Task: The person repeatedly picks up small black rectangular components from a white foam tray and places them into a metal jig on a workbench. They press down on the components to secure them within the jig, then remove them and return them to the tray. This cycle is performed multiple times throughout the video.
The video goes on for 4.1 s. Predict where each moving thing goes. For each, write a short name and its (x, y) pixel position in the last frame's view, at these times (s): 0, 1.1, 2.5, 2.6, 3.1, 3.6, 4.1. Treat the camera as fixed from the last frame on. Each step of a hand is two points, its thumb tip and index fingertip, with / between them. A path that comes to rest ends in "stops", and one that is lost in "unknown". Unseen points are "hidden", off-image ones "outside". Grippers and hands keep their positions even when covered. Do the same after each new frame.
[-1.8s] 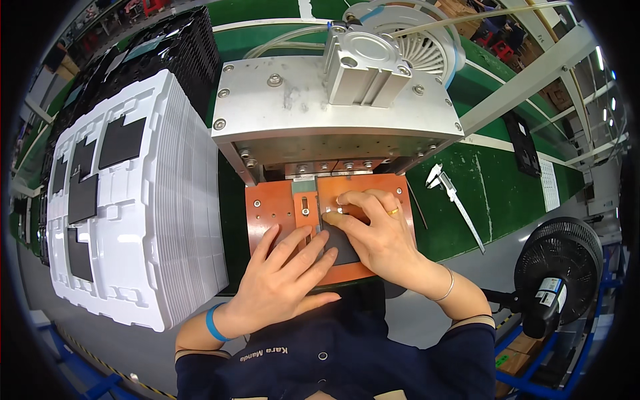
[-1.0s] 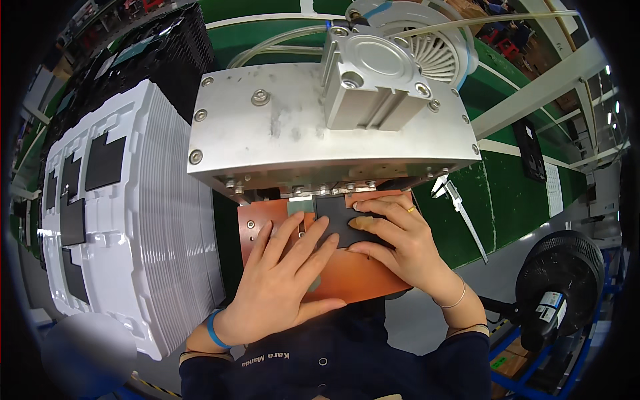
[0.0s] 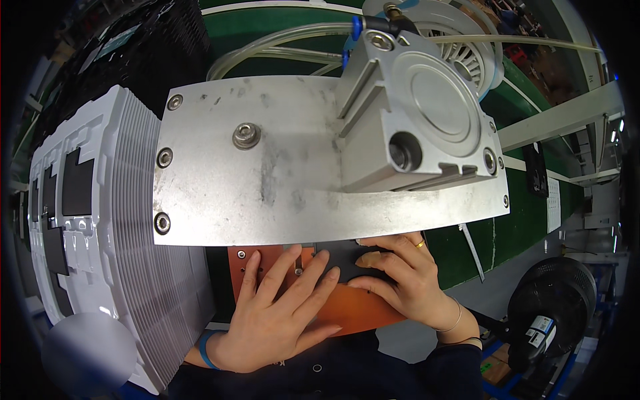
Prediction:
black L-shaped battery cell: (342, 260) (76, 365) (45, 285) stops
black L-shaped battery cell: (55, 249) (55, 249) (349, 277) (349, 279) (337, 283) (338, 282) (342, 250)
right hand: (354, 284)/(364, 262) (187, 364)/(147, 301) (363, 269)/(363, 258) (356, 269)/(354, 260) (350, 276)/(336, 252) (353, 272)/(345, 254) (355, 276)/(362, 252)

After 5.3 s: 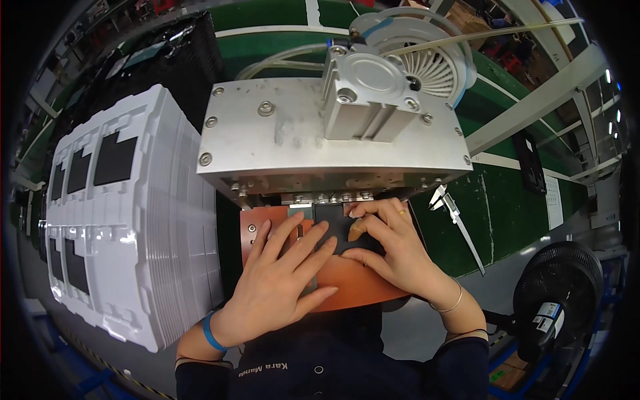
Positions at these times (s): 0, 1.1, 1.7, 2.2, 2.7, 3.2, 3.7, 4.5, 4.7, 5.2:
black L-shaped battery cell: (56, 260) (56, 260) (56, 260) (41, 252) (52, 266) (96, 259) (101, 261) hidden hidden hidden
black L-shaped battery cell: (338, 230) (105, 283) (105, 283) (100, 287) (39, 196) hidden hidden hidden hidden hidden
white plastic tray: (102, 213) (102, 213) (93, 208) (88, 184) (41, 212) (80, 237) (82, 244) (59, 294) stops
black L-shaped battery cell: hidden hidden hidden hidden (119, 159) (119, 159) (119, 159) (138, 135) (143, 136) (150, 223)
black L-shaped battery cell: hidden hidden hidden hidden (55, 191) (55, 191) (55, 191) (72, 172) (81, 163) (57, 164)
left hand: (329, 292)/(329, 244) (79, 244)/(69, 233) (54, 187)/(58, 200) (30, 180)/(37, 179) (33, 271)/(36, 261) (72, 280)/(74, 277) (81, 270)/(83, 273) (69, 167)/(68, 161) (81, 143)/(81, 141) (57, 129)/(57, 143)
right hand: (350, 254)/(358, 234) (174, 325)/(138, 299) (170, 318)/(138, 302) (185, 305)/(146, 295) (188, 269)/(159, 255) (185, 272)/(161, 253) (189, 273)/(169, 247) (141, 154)/(160, 112) (145, 158)/(166, 119) (186, 238)/(159, 204)

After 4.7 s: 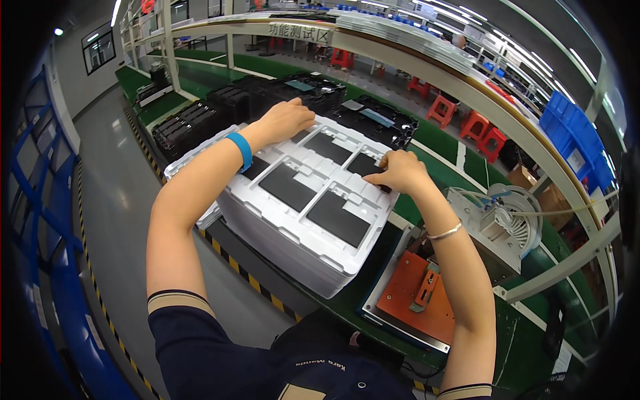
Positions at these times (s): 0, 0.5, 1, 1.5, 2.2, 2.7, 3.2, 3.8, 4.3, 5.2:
black L-shaped battery cell: (368, 168) (422, 215) (438, 305) (431, 306) (432, 308) (438, 292) (434, 302) (433, 306) (435, 296) (447, 317)
black L-shaped battery cell: (299, 134) (293, 115) (347, 163) (331, 167) stops
left hand: (313, 124)/(308, 121) (322, 101)/(304, 105) (378, 168)/(367, 157) (408, 346)/(424, 317) (403, 353)/(421, 319) (416, 337)/(430, 302) (412, 342)/(427, 308) (412, 344)/(427, 309) (413, 339)/(428, 306) (422, 320)/(430, 302)
right hand: (365, 181)/(385, 172) (426, 232)/(437, 212) (438, 309)/(446, 299) (437, 305)/(437, 289) (432, 322)/(445, 303) (436, 312)/(446, 298) (434, 317)/(444, 302) (432, 319)/(443, 304) (434, 315)/(444, 302) (451, 326)/(464, 320)

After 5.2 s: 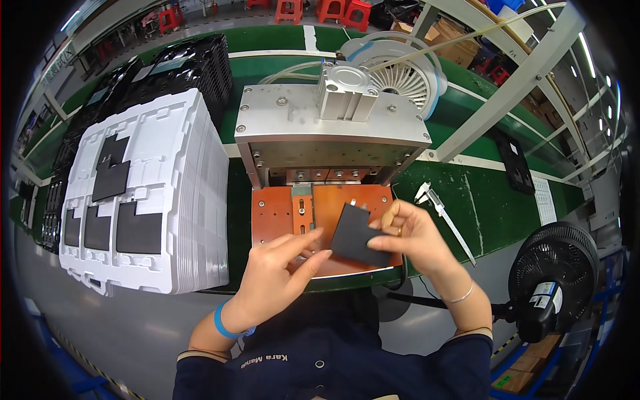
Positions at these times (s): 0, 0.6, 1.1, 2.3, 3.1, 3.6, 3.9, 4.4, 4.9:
black L-shaped battery cell: (358, 238) (87, 226) (96, 149) (84, 161) stops
black L-shaped battery cell: (111, 181) (111, 181) (112, 175) (335, 235) (332, 241) (332, 225) (332, 212) (334, 219) (334, 223)
left hand: (324, 262)/(320, 235) (96, 235)/(89, 213) (86, 151)/(80, 145) (323, 295)/(323, 256) (324, 292)/(326, 257) (328, 290)/(325, 239) (335, 277)/(326, 223) (336, 283)/(328, 232) (333, 285)/(328, 235)
right hand: (371, 246)/(383, 230) (330, 225)/(331, 210) (120, 195)/(117, 167) (344, 226)/(341, 214) (341, 229)/(324, 212) (346, 250)/(347, 227) (342, 233)/(345, 212) (344, 239)/(349, 219) (343, 239)/(350, 223)

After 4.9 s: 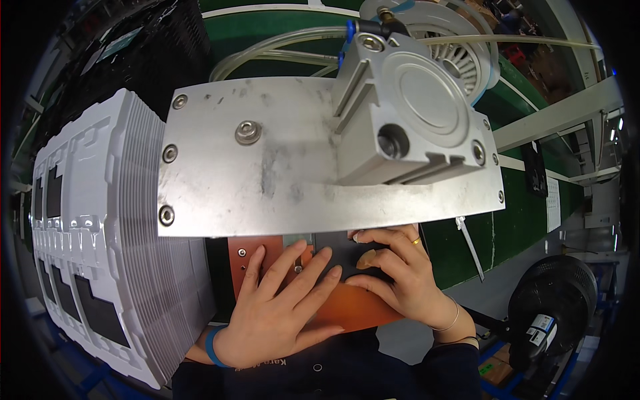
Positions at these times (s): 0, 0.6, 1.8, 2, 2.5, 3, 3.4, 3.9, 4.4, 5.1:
black L-shaped battery cell: (340, 254) (360, 272) (88, 180) stops
black L-shaped battery cell: (54, 192) (54, 192) (51, 200) (63, 185) hidden (369, 272) (341, 284) (337, 281) (340, 280) (340, 249)
black L-shaped battery cell: (65, 294) (65, 294) (84, 288) (89, 287) (70, 271) (69, 224) (87, 244) stops
left hand: (336, 331)/(334, 276) (329, 322)/(320, 288) (74, 259)/(70, 261) (78, 254)/(76, 261) (55, 239)/(56, 250) (87, 217)/(60, 234) (326, 343)/(326, 306) (335, 341)/(337, 291) (335, 347)/(333, 291) (340, 332)/(332, 271)
right hand: (351, 282)/(362, 265) (380, 287)/(400, 271) (68, 192)/(63, 166) (76, 186)/(72, 158) unknown

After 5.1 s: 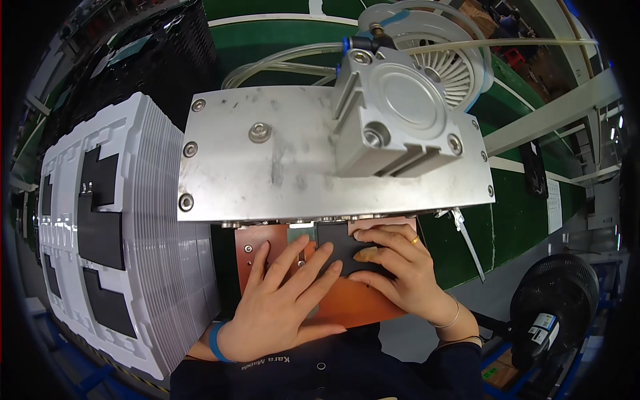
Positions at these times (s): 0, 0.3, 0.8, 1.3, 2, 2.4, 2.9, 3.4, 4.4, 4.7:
black L-shaped battery cell: (341, 247) (343, 256) (346, 258) (340, 248) (183, 389) (80, 169) (65, 192) stops
black L-shaped battery cell: (100, 237) (100, 237) (100, 237) (100, 237) (100, 237) (104, 211) (285, 291) (344, 276) (342, 276) (342, 254)
left hand: (342, 328)/(333, 269) (340, 333)/(335, 271) (338, 333)/(335, 272) (336, 327)/(334, 269) (177, 366)/(113, 337) (68, 180)/(59, 158) (57, 244)/(54, 201) (335, 344)/(339, 303) (335, 345)/(334, 300) (341, 338)/(336, 278)
right hand: (354, 278)/(361, 256) (354, 281)/(362, 260) (354, 280)/(362, 262) (354, 277)/(360, 261) (300, 391)/(285, 333) (121, 240)/(108, 203) (308, 314)/(305, 295) (352, 270)/(348, 252) (356, 288)/(357, 263) (355, 280)/(358, 256)

